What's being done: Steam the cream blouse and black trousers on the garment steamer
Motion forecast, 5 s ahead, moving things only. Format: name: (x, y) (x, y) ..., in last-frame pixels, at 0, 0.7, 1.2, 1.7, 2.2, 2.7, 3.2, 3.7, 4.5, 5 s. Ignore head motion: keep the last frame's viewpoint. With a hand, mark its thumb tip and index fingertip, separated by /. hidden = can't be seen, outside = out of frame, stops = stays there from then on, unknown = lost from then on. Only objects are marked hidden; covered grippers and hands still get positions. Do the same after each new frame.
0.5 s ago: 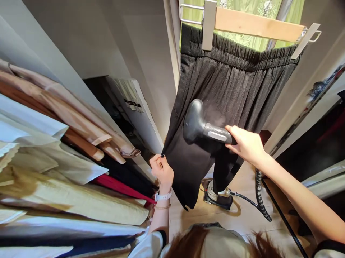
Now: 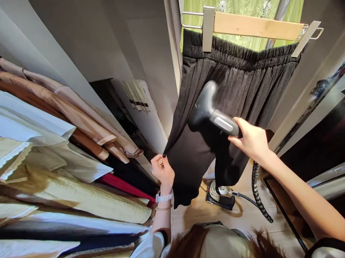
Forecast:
black steamer nozzle with hose: (209, 113) (205, 120) (212, 114) (220, 112) (217, 124) (227, 108) (222, 125) (219, 130) (215, 115) (269, 127)
black trousers: (226, 104) (224, 104) (227, 103) (223, 108) (218, 107) (216, 109) (222, 107) (223, 108) (219, 115) (220, 104)
left hand: (164, 156)/(163, 158) (165, 156)/(164, 158) (165, 157)/(164, 158) (166, 156)/(164, 157) (165, 156)/(162, 158) (166, 155)/(163, 156) (167, 155)/(165, 156) (168, 156)/(167, 157) (167, 159)/(165, 159) (176, 158)/(174, 162)
right hand: (230, 133)/(232, 120) (226, 136)/(226, 125) (226, 139)/(228, 127) (235, 136)/(238, 125) (236, 140)/(237, 129) (240, 137)/(243, 125) (240, 144)/(240, 133) (238, 148)/(237, 138) (235, 133)/(235, 121) (255, 152)/(269, 147)

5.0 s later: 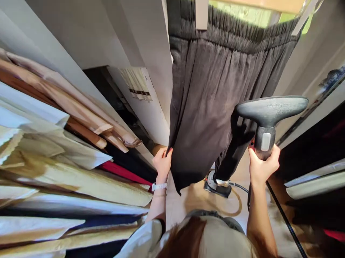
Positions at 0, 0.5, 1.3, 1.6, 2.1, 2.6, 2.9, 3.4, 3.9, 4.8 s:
black steamer nozzle with hose: (268, 120) (250, 129) (213, 132) (207, 133) (205, 141) (194, 136) (190, 134) (203, 126) (200, 158) (215, 120)
black trousers: (218, 93) (215, 93) (210, 92) (212, 96) (218, 97) (218, 95) (217, 95) (215, 92) (212, 98) (211, 99)
right hand: (251, 145)/(266, 141) (241, 153)/(252, 146) (230, 149)/(228, 139) (228, 146)/(224, 135) (225, 154)/(222, 144) (215, 153)/(213, 141) (210, 155)/(209, 143) (220, 149)/(221, 137) (219, 170)/(216, 161) (235, 140)/(235, 128)

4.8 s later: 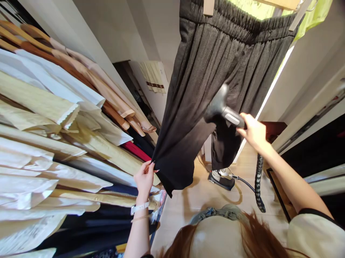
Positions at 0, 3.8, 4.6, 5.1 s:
black steamer nozzle with hose: (221, 108) (237, 95) (247, 82) (251, 84)
black trousers: (218, 90) (224, 115) (221, 103) (222, 125)
left hand: (153, 163)/(152, 162) (197, 167)/(198, 158) (221, 149)/(210, 153) (224, 150)/(216, 153)
right hand: (238, 126)/(239, 115) (256, 110)/(259, 96) (261, 111)/(265, 96) unknown

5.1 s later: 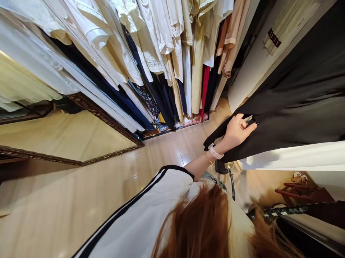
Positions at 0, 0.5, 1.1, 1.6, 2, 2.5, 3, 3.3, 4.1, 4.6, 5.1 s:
black steamer nozzle with hose: outside outside (312, 128) outside outside outside (268, 133) (295, 121) (269, 125) (253, 122) (234, 124)
black trousers: (291, 100) (319, 79) (307, 73) (295, 74) (292, 71) (285, 70) (277, 65) (281, 60) (278, 63) (276, 70) (274, 70)
left hand: (259, 124)/(249, 119) (260, 123)/(247, 117) (257, 121)/(244, 113) (254, 119)/(241, 110) (257, 122)/(244, 113) (252, 135)/(240, 124) (247, 133)/(242, 104) (246, 136)/(241, 104) (239, 128)/(232, 104) (238, 119)/(239, 96) (232, 113)/(236, 94)

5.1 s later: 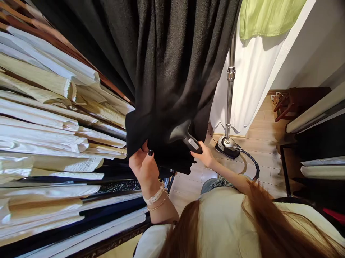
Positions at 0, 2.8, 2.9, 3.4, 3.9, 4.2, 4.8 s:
black steamer nozzle with hose: (184, 135) (314, 171) (315, 171) (295, 159) (284, 159) (270, 156) (248, 155)
black trousers: (170, 68) (215, 39) (216, 42) (207, 72) (207, 72) (211, 110) (218, 115)
left hand: (153, 151)/(138, 136) (208, 124)/(201, 117) (210, 125)/(204, 118) (226, 135)/(223, 130) (228, 146)/(226, 147) (221, 147)/(221, 147) (220, 150)/(220, 150)
right hand: (190, 151)/(194, 146) (292, 182)/(296, 186) (294, 182)/(298, 186) (282, 172)/(285, 176) (272, 167)/(274, 170) (262, 164)/(265, 165) unknown

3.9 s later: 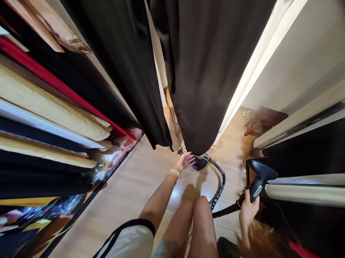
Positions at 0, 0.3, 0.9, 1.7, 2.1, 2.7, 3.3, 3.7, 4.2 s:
black steamer nozzle with hose: (261, 176) (244, 171) (218, 166) (174, 156) (173, 158) (169, 156) (176, 136) (189, 129) (187, 140)
black trousers: (181, 57) (177, 88) (186, 93) (178, 98) (174, 97) (173, 99) (171, 96) (177, 103) (176, 110)
left hand: (192, 151)/(190, 152) (184, 151)/(184, 152) (181, 156)/(181, 156) (168, 171)/(166, 172) (166, 173)/(165, 173) (164, 176)/(161, 177) (163, 177)/(161, 179) (164, 178)/(162, 180) (165, 178)/(164, 180)
right hand: (246, 188)/(247, 192) (232, 182)/(235, 183) unknown

